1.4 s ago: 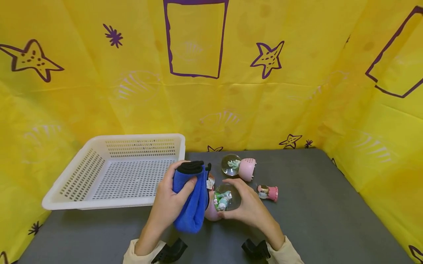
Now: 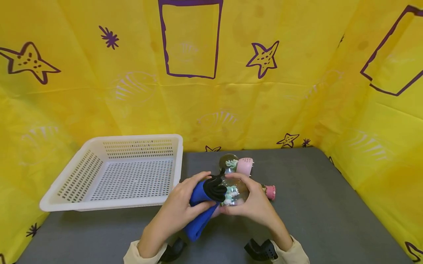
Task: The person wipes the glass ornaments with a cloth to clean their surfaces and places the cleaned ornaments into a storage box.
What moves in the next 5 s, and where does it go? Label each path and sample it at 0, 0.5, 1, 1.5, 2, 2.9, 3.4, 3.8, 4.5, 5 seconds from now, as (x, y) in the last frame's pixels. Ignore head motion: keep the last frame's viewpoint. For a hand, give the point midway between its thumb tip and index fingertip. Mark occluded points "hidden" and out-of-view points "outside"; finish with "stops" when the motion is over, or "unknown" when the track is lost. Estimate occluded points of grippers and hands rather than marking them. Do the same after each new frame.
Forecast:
blue and black cloth: (205, 203) (206, 202) (201, 204) (203, 204) (199, 206) (197, 210) (191, 207) (195, 209) (206, 202) (191, 215)
large snow globe with pale pink base: (228, 194) (231, 194) (229, 197) (229, 198) (228, 198) (225, 204) (224, 209) (227, 204) (231, 195) (224, 213)
left hand: (211, 189) (210, 187) (210, 191) (209, 192) (209, 191) (208, 191) (199, 183) (202, 188) (212, 199) (202, 188)
right hand: (221, 193) (222, 193) (221, 195) (222, 196) (222, 197) (217, 204) (220, 210) unknown

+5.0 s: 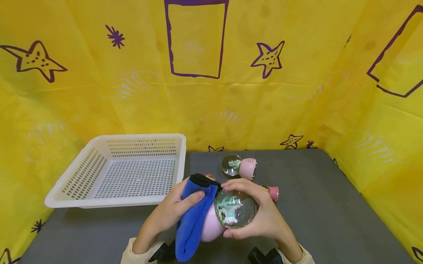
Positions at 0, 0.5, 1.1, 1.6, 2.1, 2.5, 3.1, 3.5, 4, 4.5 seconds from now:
blue and black cloth: (194, 215) (191, 212) (200, 216) (193, 217) (195, 216) (193, 216) (194, 214) (196, 212) (211, 198) (212, 200)
large snow globe with pale pink base: (227, 213) (226, 212) (230, 209) (227, 219) (229, 213) (228, 215) (228, 213) (229, 208) (241, 188) (239, 188)
left hand: (205, 187) (201, 190) (209, 202) (207, 192) (208, 192) (207, 189) (207, 189) (208, 193) (219, 201) (216, 192)
right hand: (222, 213) (222, 212) (223, 210) (223, 217) (225, 213) (225, 213) (225, 211) (226, 206) (236, 184) (238, 184)

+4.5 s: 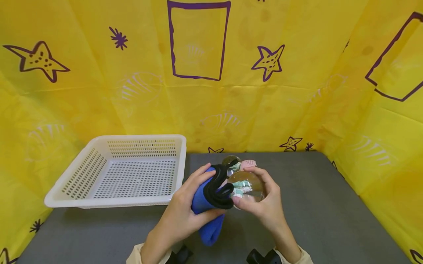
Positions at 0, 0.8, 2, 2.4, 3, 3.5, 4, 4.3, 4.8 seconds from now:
blue and black cloth: (212, 200) (209, 198) (189, 188) (204, 194) (194, 194) (206, 197) (204, 202) (194, 196) (202, 198)
large snow globe with pale pink base: (239, 189) (241, 187) (230, 190) (233, 188) (229, 195) (234, 191) (233, 197) (227, 198) (234, 191)
left hand: (216, 193) (205, 189) (188, 172) (203, 182) (191, 176) (208, 187) (208, 186) (196, 176) (207, 184)
right hand: (238, 185) (248, 175) (238, 182) (238, 188) (232, 196) (233, 194) (228, 199) (225, 202) (233, 194)

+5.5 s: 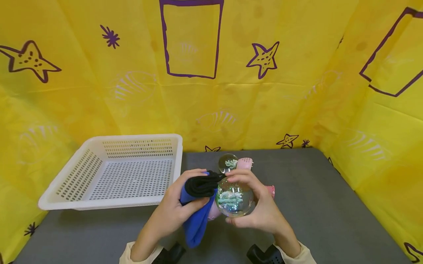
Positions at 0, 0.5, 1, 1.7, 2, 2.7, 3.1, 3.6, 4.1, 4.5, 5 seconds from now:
blue and black cloth: (198, 205) (192, 213) (187, 212) (188, 204) (190, 206) (196, 208) (189, 210) (188, 208) (196, 212) (187, 208) (184, 203)
large snow globe with pale pink base: (230, 199) (226, 216) (223, 211) (221, 200) (220, 199) (226, 197) (220, 203) (219, 207) (226, 202) (227, 204) (237, 189)
left hand: (205, 188) (201, 190) (198, 188) (192, 180) (196, 182) (206, 192) (200, 186) (199, 184) (206, 191) (193, 183) (183, 179)
right hand: (225, 203) (228, 219) (225, 211) (222, 196) (217, 195) (219, 196) (212, 208) (218, 213) (222, 207) (229, 207) (243, 188)

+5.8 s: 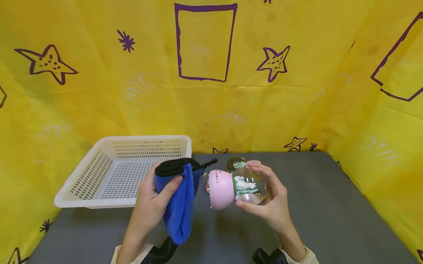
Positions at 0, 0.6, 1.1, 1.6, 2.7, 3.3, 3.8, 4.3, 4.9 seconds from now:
blue and black cloth: (179, 197) (165, 202) (118, 191) (109, 189) (112, 187) (115, 188) (124, 187) (129, 188) (136, 189)
large snow globe with pale pink base: (237, 187) (219, 174) (170, 163) (152, 169) (151, 182) (150, 181) (158, 178) stops
left hand: (176, 174) (160, 174) (106, 167) (96, 165) (98, 163) (102, 163) (113, 162) (121, 162) (133, 163)
right hand: (242, 187) (230, 173) (186, 161) (160, 171) (148, 186) (154, 184) (174, 177) (189, 180) (205, 184)

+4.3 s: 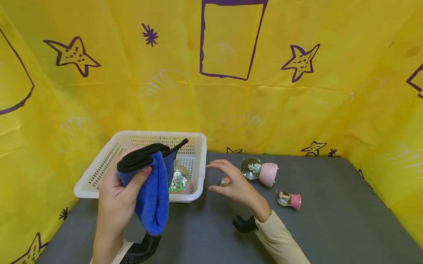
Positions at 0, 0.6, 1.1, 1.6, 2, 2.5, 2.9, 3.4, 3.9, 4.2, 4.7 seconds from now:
blue and black cloth: (151, 186) (158, 186) (170, 189) (177, 190) (181, 190) (181, 190) (192, 190) (221, 197) (209, 196) (218, 198) (219, 204)
small snow globe with bright pink base: (225, 183) (225, 183) (225, 183) (232, 186) (237, 176) (238, 176) (238, 186) (244, 181) (250, 184) (251, 187) (251, 188)
left hand: (144, 159) (155, 160) (169, 163) (179, 164) (182, 164) (182, 164) (194, 167) (221, 177) (206, 170) (218, 180) (224, 184)
right hand: (206, 179) (220, 185) (223, 186) (224, 183) (229, 176) (231, 177) (225, 182) (227, 178) (227, 185) (226, 188) (228, 190)

